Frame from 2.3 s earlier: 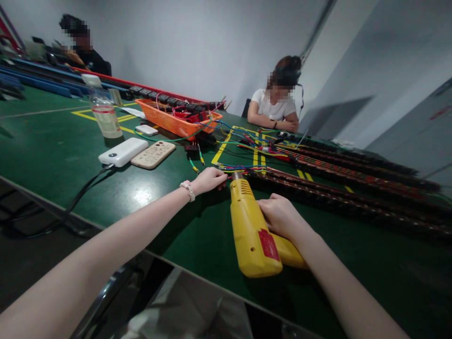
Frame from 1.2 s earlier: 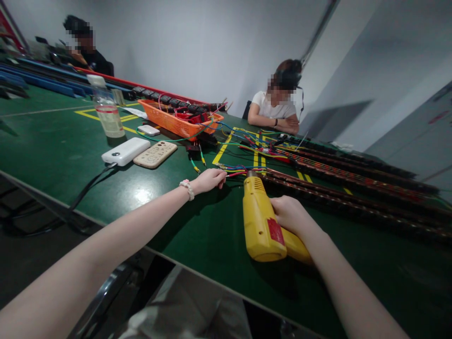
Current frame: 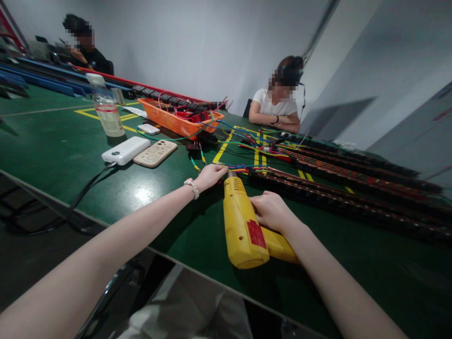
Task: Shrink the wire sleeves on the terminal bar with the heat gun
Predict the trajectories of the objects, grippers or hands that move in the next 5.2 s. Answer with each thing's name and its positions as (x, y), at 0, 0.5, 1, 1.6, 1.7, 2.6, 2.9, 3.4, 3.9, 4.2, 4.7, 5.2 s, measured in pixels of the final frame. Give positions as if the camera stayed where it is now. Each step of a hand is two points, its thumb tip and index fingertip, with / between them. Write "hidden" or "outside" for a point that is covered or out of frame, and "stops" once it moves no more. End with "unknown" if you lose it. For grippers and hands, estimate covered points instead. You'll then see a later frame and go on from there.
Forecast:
yellow heat gun: (244, 226) (264, 221) (261, 221) (245, 229) (249, 235) (252, 236) (251, 235) (251, 235) (240, 230) (238, 229) (261, 230) (258, 230)
left hand: (229, 167)/(223, 179) (225, 170)/(215, 183) (223, 169)/(218, 183) (226, 168)/(219, 182) (227, 171)/(218, 183) (228, 186)/(217, 190) (223, 184)/(212, 188) (223, 183)/(213, 179) (221, 181)/(217, 177) (222, 182)/(217, 179) (223, 183)/(215, 181) (220, 182)/(216, 183)
right hand: (253, 212)/(251, 211) (273, 211)/(270, 212) (268, 210)/(266, 211) (253, 215)/(250, 212) (255, 219)/(252, 216) (258, 223)/(257, 221) (256, 220)/(254, 219) (257, 221)/(254, 220) (250, 217)/(249, 215) (248, 216)/(247, 214) (268, 216)/(266, 217) (264, 218)/(263, 217)

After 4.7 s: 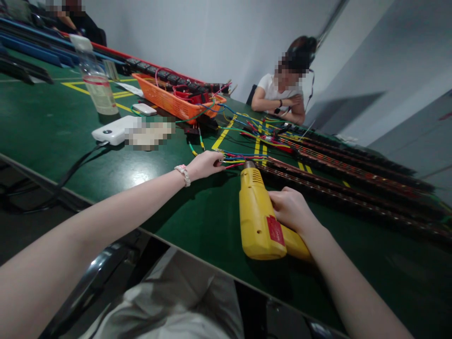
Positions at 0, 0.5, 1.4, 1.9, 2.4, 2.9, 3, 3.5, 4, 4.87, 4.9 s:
yellow heat gun: (260, 218) (257, 217) (242, 221) (242, 216) (250, 212) (253, 210) (253, 211) (233, 213) (232, 210) (251, 211) (251, 211)
bundle of colored wires: (236, 159) (237, 159) (239, 158) (238, 157) (232, 159) (232, 158) (232, 158) (233, 156) (232, 154) (226, 154) (226, 154)
left hand: (224, 168)/(215, 166) (221, 167)/(216, 168) (223, 166)/(218, 167) (222, 164)/(216, 166) (221, 164)/(215, 164) (220, 166)/(218, 161) (220, 166)/(218, 160) (220, 163)/(218, 156) (217, 161)/(218, 155) (217, 160)/(212, 156) (217, 161)/(212, 156)
right hand: (268, 204)/(266, 205) (265, 205)/(263, 204) (251, 205)/(248, 204) (253, 204)/(250, 202) (260, 200)/(259, 201) (262, 201)/(261, 198) (262, 201)/(260, 199) (242, 199)/(243, 197) (238, 198)/(234, 196) (258, 196)/(256, 197) (258, 196)/(257, 197)

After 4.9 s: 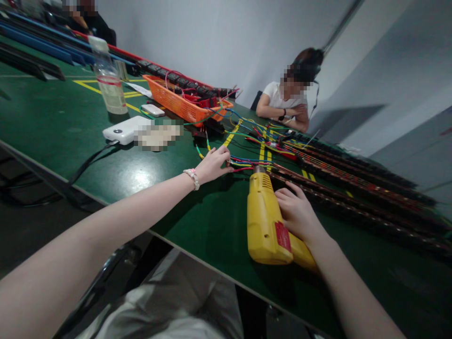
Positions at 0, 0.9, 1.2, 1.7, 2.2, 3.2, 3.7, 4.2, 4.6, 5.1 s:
yellow heat gun: (268, 222) (247, 221) (248, 221) (261, 218) (263, 219) (245, 220) (260, 220) (267, 222) (253, 221) (242, 222)
right hand: (275, 208)/(273, 208) (256, 204)/(254, 202) (256, 205)/(256, 203) (273, 205)/(270, 206) (273, 205)/(271, 208) (254, 205)/(255, 205) (271, 206)/(270, 209) (277, 209)/(275, 210) (262, 208)/(262, 208) (254, 205)/(253, 205)

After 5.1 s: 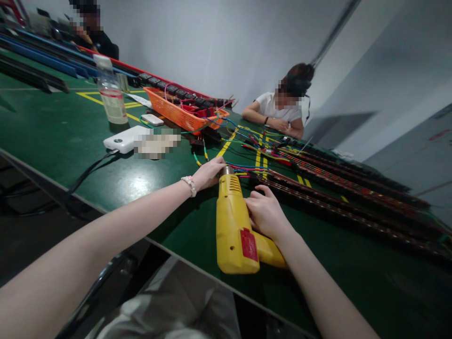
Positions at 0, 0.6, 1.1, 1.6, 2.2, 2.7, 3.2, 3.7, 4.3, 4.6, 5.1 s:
yellow heat gun: (236, 227) (252, 225) (256, 226) (255, 228) (248, 230) (250, 230) (250, 230) (246, 232) (242, 227) (258, 227) (257, 227)
left hand: (224, 176)/(225, 172) (225, 178)/(220, 176) (225, 178)/(219, 176) (224, 175)/(219, 175) (229, 172)/(222, 176) stops
right hand: (247, 211)/(246, 211) (263, 213)/(262, 216) (265, 213)/(264, 216) (263, 216)/(263, 218) (256, 216)/(255, 217) (259, 217)/(259, 217) (259, 217)/(260, 216) (255, 217)/(255, 217) (257, 215)/(255, 216) (268, 215)/(267, 217) (267, 216)/(263, 212)

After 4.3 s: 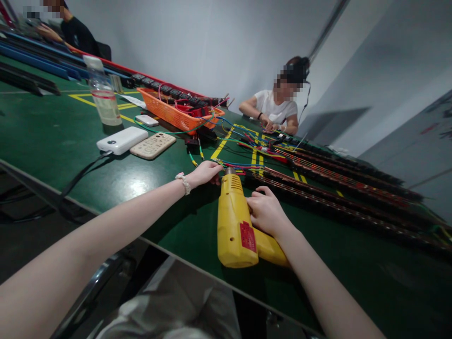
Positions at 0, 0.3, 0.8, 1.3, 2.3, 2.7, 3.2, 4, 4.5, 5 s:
yellow heat gun: (236, 224) (251, 223) (251, 223) (232, 225) (233, 226) (247, 226) (251, 225) (244, 221) (234, 223) (231, 223)
right hand: (250, 212)/(249, 212) (261, 211)/(260, 213) (260, 211)/(257, 208) (243, 211)/(241, 208) (244, 212)/(244, 212) (257, 213)/(256, 214) (262, 214)/(262, 216) (256, 209)/(255, 209) (243, 210)/(244, 209) (243, 209)/(242, 209)

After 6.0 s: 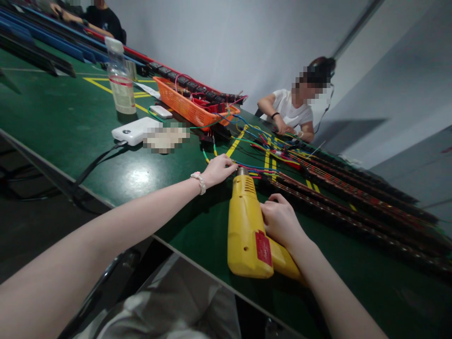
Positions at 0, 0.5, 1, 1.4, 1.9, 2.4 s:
yellow heat gun: (249, 229) (265, 234) (267, 235) (266, 235) (265, 235) (247, 230)
right hand: (261, 216)/(257, 215) (275, 221)/(270, 222) (277, 222)/(272, 222) (278, 221)/(272, 223) (276, 222)/(271, 222) (259, 217)/(257, 216)

